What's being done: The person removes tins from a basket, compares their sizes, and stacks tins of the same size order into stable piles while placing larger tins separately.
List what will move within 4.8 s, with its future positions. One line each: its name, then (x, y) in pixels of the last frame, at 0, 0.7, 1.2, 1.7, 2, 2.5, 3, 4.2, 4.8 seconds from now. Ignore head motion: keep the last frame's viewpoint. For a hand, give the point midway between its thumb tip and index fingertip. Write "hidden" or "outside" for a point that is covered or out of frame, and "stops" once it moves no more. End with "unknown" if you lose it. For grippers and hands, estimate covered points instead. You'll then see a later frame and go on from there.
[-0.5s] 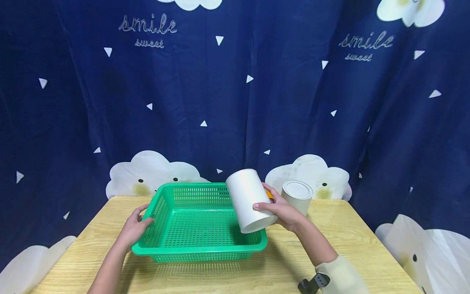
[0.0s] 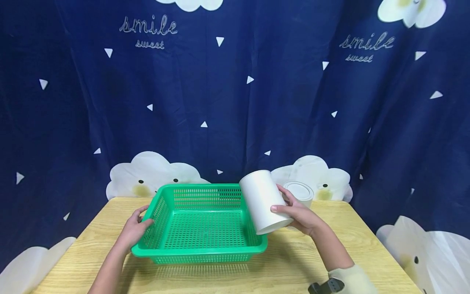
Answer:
large white tin: (265, 202) (285, 207) (299, 208) (319, 208) (326, 208) (336, 208) (338, 211) (332, 214) (332, 216)
right hand: (276, 196) (297, 201) (312, 203) (333, 206) (340, 207) (350, 207) (351, 211) (342, 215) (341, 218)

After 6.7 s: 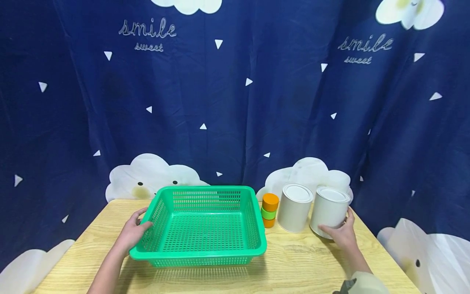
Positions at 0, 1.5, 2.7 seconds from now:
right hand: (337, 217) (335, 217) (349, 209)

